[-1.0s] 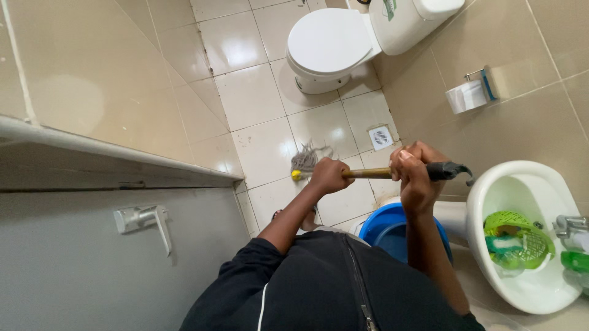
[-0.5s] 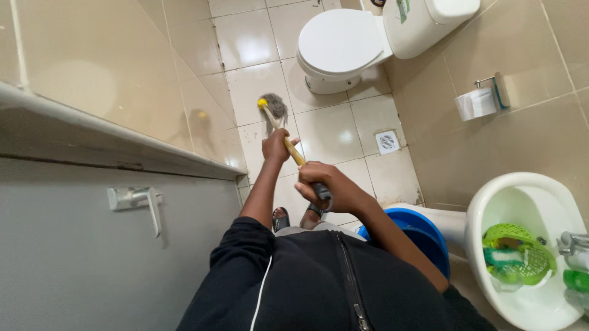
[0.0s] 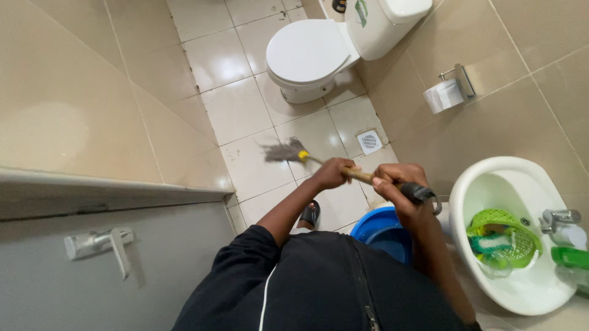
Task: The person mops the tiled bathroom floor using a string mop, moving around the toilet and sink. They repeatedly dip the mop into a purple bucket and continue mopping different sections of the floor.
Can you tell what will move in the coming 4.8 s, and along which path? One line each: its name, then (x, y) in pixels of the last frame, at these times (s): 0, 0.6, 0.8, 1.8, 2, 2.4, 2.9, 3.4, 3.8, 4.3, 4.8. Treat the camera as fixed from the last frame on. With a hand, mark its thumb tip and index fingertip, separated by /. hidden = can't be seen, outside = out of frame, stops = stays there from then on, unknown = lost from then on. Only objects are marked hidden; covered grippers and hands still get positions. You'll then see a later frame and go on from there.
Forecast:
string mop with wooden handle: (348, 171) (358, 165) (332, 144) (218, 11) outside outside outside outside outside outside (275, 72)
left hand: (354, 172)/(351, 174) (364, 165)/(360, 164) (338, 140)/(331, 142) (231, 40)/(229, 38) (215, 9)/outside outside outside outside outside (268, 13)/(264, 17) (316, 82)/(303, 91)
right hand: (374, 182)/(392, 195) (369, 180)/(378, 192) (370, 147)/(369, 166) outside outside outside outside outside outside outside (329, 56)/(336, 70)

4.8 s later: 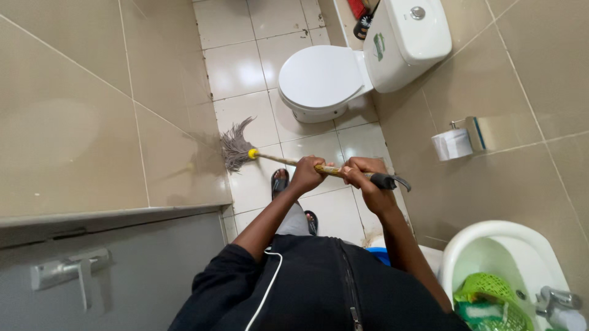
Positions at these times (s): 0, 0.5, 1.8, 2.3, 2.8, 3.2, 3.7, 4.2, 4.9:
string mop with wooden handle: (291, 163) (365, 214) (319, 221) (372, 248) (349, 233) (291, 214) (351, 294) (389, 279) (324, 257)
left hand: (334, 166)/(319, 173) (388, 235)/(385, 231) (344, 235)/(333, 235) (367, 266)/(356, 254) (339, 245)/(335, 241) (323, 234)/(310, 230) (345, 292)/(338, 282) (377, 295)/(370, 284) (326, 250)/(319, 249)
right hand: (349, 169)/(355, 183) (386, 246)/(391, 261) (331, 296)/(335, 305) (331, 288)/(337, 302) (312, 266)/(317, 281) (349, 258)/(345, 272) outside (380, 330)/outside (360, 284)/(362, 301)

